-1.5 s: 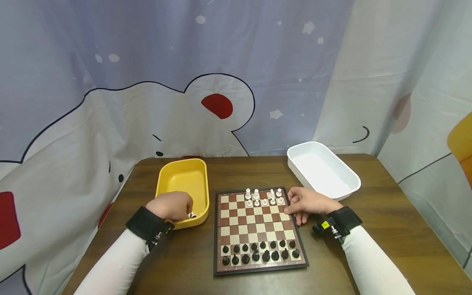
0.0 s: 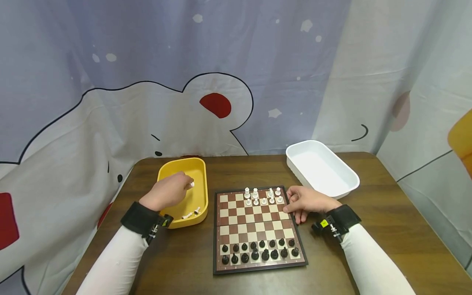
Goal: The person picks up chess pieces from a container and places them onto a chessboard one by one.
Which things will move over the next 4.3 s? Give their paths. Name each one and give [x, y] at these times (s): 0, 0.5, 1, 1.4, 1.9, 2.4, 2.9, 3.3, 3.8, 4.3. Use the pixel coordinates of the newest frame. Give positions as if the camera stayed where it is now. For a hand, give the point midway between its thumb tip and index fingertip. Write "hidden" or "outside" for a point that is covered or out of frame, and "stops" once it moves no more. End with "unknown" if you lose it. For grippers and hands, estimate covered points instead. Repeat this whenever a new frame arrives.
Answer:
white chess knight: [192, 184] [195, 179] [205, 176] [218, 181] [227, 190] [231, 194] stops
left hand: [190, 186] [194, 179] [204, 175] [217, 180] [227, 188] [231, 191] [232, 194] stops

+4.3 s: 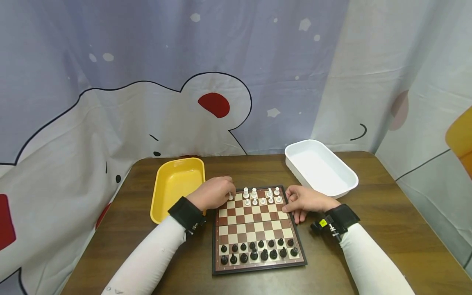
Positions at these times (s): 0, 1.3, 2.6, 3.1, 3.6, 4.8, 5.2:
white chess bishop: [186, 215] [186, 215] [186, 215] [186, 215] [186, 211] [192, 207] [191, 204]
left hand: [231, 195] [196, 177] [183, 210] [176, 212] [178, 214] [185, 208] [187, 205]

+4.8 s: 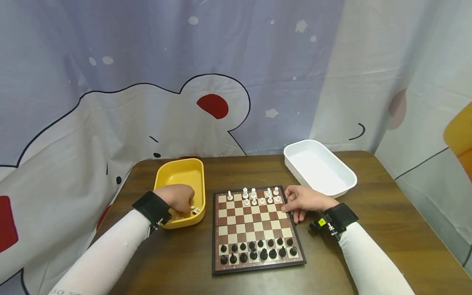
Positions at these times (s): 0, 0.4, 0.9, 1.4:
white chess bishop: [192, 207] [191, 204] [192, 196] [196, 185]
left hand: [185, 208] [187, 206] [189, 197] [194, 187]

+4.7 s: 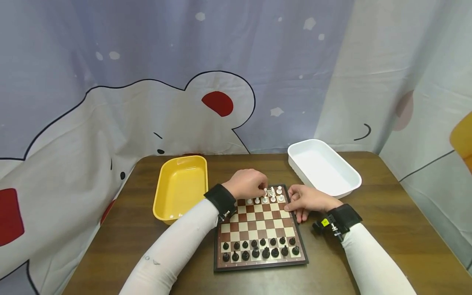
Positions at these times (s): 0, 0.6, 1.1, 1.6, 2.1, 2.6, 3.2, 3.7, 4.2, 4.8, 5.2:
left hand: [261, 190] [261, 190] [261, 190] [258, 178] [214, 174] [191, 190] [197, 206] [201, 208] [196, 207] [194, 207] [190, 207]

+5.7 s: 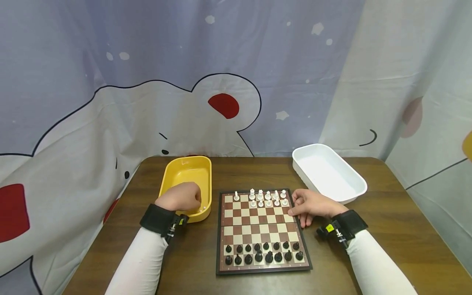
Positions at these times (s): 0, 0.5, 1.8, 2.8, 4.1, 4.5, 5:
white chess pawn: hidden [207, 188] [241, 195] [245, 203] stops
left hand: [194, 205] [206, 189] [241, 194] [245, 201] [241, 196] [230, 187] [208, 185]

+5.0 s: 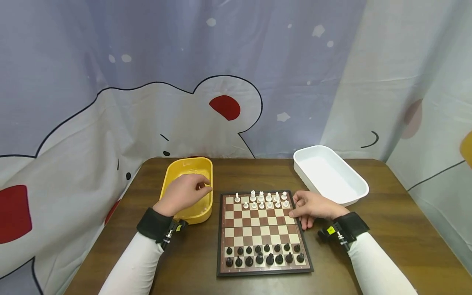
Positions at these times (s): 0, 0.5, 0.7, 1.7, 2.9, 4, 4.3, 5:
small white chess piece: hidden [175, 217] [175, 217] hidden hidden [190, 210] [187, 207] [199, 196]
left hand: [209, 187] [192, 188] [188, 192] [186, 214] [179, 216] [183, 209] [187, 204] [198, 193]

